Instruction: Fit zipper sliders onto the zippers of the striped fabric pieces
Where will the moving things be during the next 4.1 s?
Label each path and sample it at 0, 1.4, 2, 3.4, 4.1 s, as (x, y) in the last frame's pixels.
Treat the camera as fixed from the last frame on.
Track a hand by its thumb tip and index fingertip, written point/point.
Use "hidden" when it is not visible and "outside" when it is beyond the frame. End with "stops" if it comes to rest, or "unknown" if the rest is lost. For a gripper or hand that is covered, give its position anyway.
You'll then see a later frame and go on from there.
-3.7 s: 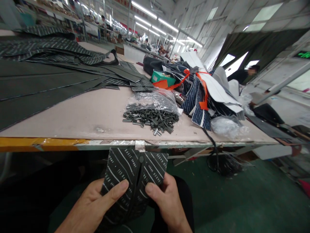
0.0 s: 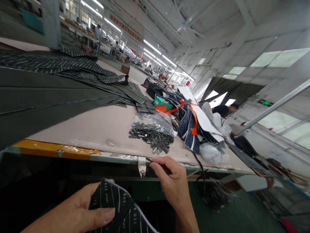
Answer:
dark striped fabric piece with zipper: hidden (139, 213) (136, 209) (136, 191) (138, 189)
dark metal zipper slider: (149, 162) (143, 174) stops
right hand: (154, 163)/(151, 164) (141, 209)/(142, 204) (139, 208)/(144, 201) (149, 186)/(150, 192) (150, 181)/(150, 186)

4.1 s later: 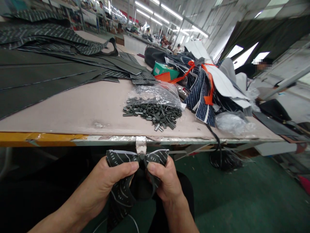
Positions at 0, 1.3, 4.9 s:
left hand: (144, 163)/(135, 169) (132, 182)/(135, 182) unknown
right hand: (149, 165)/(151, 168) (144, 188)/(146, 182) (138, 129)/(137, 129)

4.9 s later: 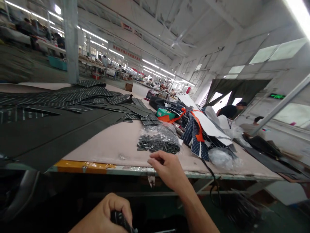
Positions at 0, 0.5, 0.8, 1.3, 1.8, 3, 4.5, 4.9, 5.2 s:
dark striped fabric piece with zipper: hidden hidden hidden outside outside (144, 217) (147, 205) stops
right hand: (151, 161)/(149, 161) (138, 146)/(138, 146) (138, 149)/(138, 147) (157, 191)/(153, 189) (152, 184)/(150, 182) (154, 219)/(155, 220) (157, 191)/(159, 213) stops

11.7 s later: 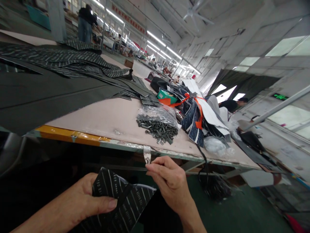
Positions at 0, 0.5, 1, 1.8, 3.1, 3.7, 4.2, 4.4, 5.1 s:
dark striped fabric piece with zipper: (124, 202) (124, 202) (125, 202) (133, 204) (140, 188) stops
right hand: (151, 171)/(144, 167) (146, 168)/(143, 160) (151, 163)/(151, 151) (150, 204)/(142, 201) (153, 170)/(152, 179) (153, 168)/(152, 182) stops

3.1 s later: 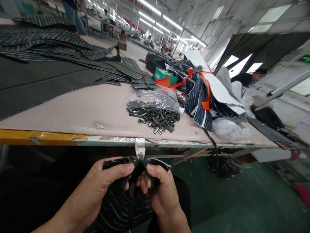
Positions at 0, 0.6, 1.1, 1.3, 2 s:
left hand: (138, 166)/(134, 182) (140, 165)/(136, 181) (141, 163)/(137, 181) stops

